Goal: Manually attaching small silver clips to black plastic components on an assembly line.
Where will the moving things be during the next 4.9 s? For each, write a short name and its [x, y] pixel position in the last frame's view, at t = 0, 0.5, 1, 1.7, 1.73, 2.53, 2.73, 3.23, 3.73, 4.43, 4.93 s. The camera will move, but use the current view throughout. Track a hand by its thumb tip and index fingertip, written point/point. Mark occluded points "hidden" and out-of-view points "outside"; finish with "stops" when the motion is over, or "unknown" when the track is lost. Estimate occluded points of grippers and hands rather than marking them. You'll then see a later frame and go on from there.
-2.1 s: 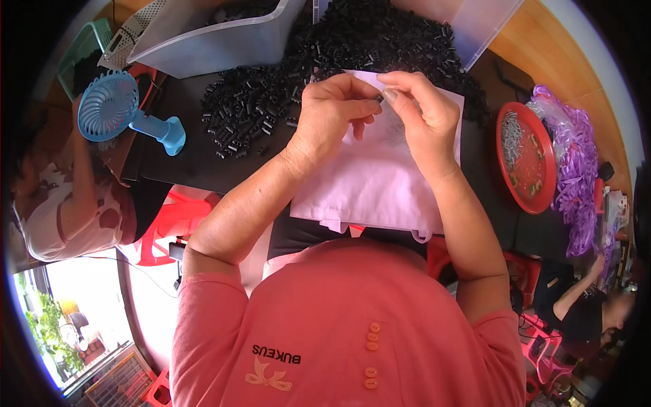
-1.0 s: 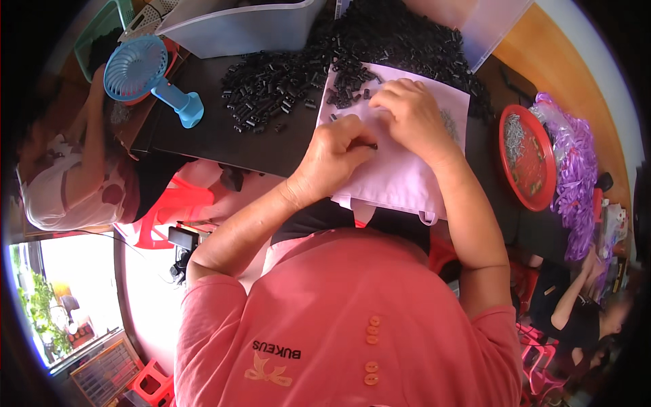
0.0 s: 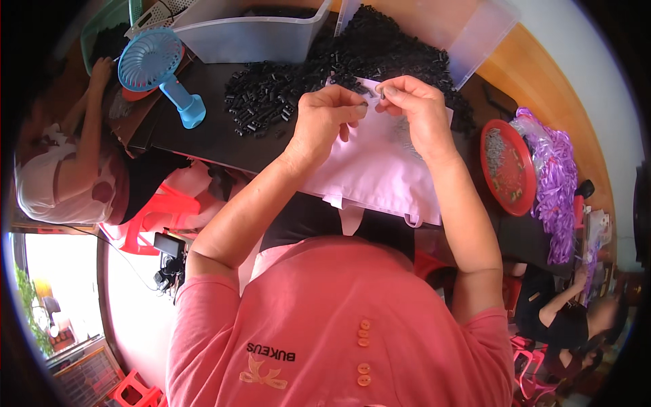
small black plastic clip piece: [365, 104] [373, 97] [372, 101] [370, 109] [371, 110] [371, 109] [375, 108] [377, 111] [373, 104] [384, 120] [389, 123]
small black plastic clip piece: [381, 94] [375, 92] hidden hidden hidden [374, 110] [379, 109] hidden hidden hidden hidden
left hand: [362, 111]/[361, 107] [371, 102]/[371, 101] [370, 104]/[368, 104] [366, 112]/[367, 109] [367, 112]/[367, 109] [360, 102]/[365, 106] [364, 101]/[369, 108] [375, 114]/[375, 109] [367, 97]/[368, 102] [381, 119]/[378, 119] [382, 115]/[384, 124]
right hand: [387, 90]/[379, 91] [384, 89]/[377, 87] [379, 95]/[373, 91] [374, 105]/[376, 102] [374, 105]/[375, 103] [367, 114]/[375, 101] [370, 115]/[381, 101] [371, 110]/[377, 105] [366, 112]/[370, 91] [379, 123]/[381, 109] [380, 124]/[388, 113]

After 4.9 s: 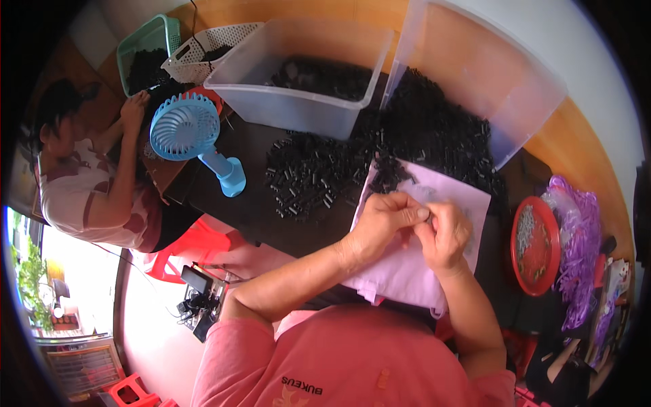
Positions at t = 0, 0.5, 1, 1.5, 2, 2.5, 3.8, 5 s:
left hand: [422, 210]/[423, 216] [392, 141]/[388, 140] [413, 181]/[416, 174] [405, 179]/[406, 177] [424, 185]/[423, 181] [415, 197]/[415, 192] [418, 200]/[416, 204] [406, 182]/[407, 176]
right hand: [419, 216]/[428, 208] [432, 192]/[453, 176] [444, 181]/[451, 180] [444, 181]/[448, 179] [431, 182]/[427, 193] [428, 195]/[423, 203] [432, 198]/[428, 202] [444, 187]/[440, 186]

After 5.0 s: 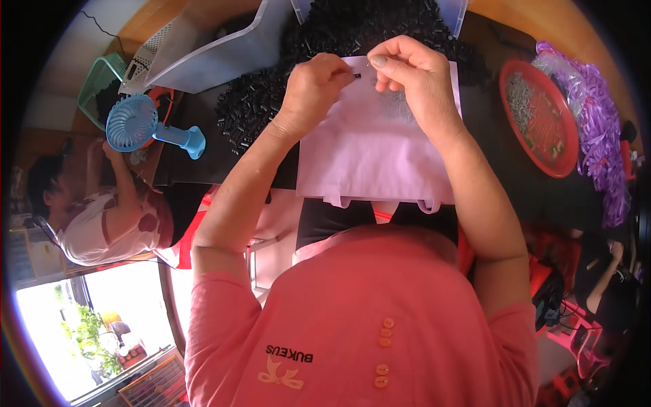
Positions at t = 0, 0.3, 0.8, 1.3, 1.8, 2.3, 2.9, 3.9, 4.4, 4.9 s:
small black plastic clip piece: [364, 73] [365, 71] [364, 76] [342, 67] [354, 69] [360, 77] [364, 81] stops
left hand: [348, 78]/[348, 73] [357, 71]/[362, 77] [358, 78]/[365, 82] [334, 65]/[341, 69] [346, 70]/[352, 72] [355, 81]/[360, 79] [359, 84]/[361, 81] [361, 86]/[362, 79] [363, 91]/[363, 85] [363, 89]/[362, 84]
right hand: [375, 61]/[371, 62] [369, 67]/[368, 69] [369, 74]/[366, 73] [372, 67]/[365, 62] [367, 66]/[364, 65] [370, 72]/[362, 68] [368, 74]/[363, 65] [371, 73]/[368, 67] [368, 76]/[364, 71] [370, 78]/[366, 74]

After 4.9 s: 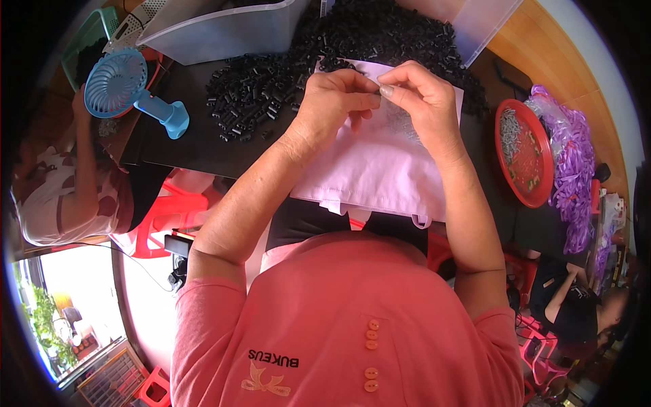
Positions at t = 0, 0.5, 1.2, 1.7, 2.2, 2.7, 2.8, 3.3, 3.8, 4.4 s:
left hand: [377, 99]/[376, 93] [375, 102]/[373, 99] [365, 98]/[367, 97] [365, 89]/[367, 86] [373, 83]/[377, 94] outside outside [365, 118]/[367, 109] [363, 119]/[360, 111] [368, 68]/[372, 78]
right hand: [387, 89]/[385, 85] [390, 92]/[382, 86] [382, 94]/[370, 81] [368, 100]/[374, 82] [381, 95]/[391, 85] [392, 74]/[408, 56] [402, 70]/[413, 57] [400, 75]/[401, 68] [395, 78]/[396, 73] [384, 83]/[384, 73]

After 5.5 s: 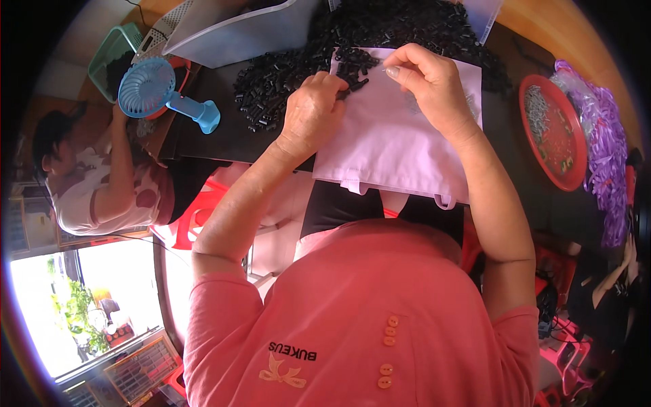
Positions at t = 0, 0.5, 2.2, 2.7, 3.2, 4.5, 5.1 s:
small black plastic clip piece: hidden [340, 97] [372, 80] hidden hidden [332, 58] [330, 56]
left hand: [340, 102]/[341, 91] [338, 103]/[338, 92] [369, 84]/[371, 78] [375, 96]/[376, 63] [381, 100]/[382, 60] [330, 61]/[332, 64] [325, 60]/[323, 64]
right hand: [391, 71]/[393, 68] [391, 74]/[394, 70] [388, 81]/[390, 79] [387, 83]/[392, 80] [389, 92]/[386, 86] [380, 82]/[374, 77] [354, 92]/[353, 89]

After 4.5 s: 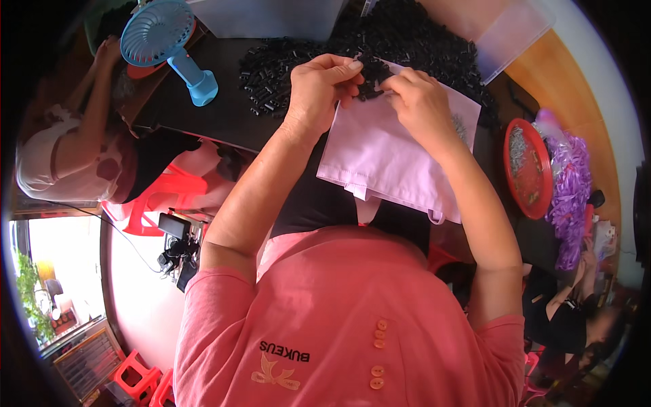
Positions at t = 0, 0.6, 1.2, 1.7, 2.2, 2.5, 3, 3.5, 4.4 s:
right hand: [391, 96]/[387, 90] [363, 100]/[363, 96] [381, 104]/[379, 100] [367, 103]/[368, 97] [368, 105]/[366, 101] [372, 101]/[366, 98] [374, 99]/[368, 97] [379, 104]/[370, 101] [381, 95]/[372, 90]

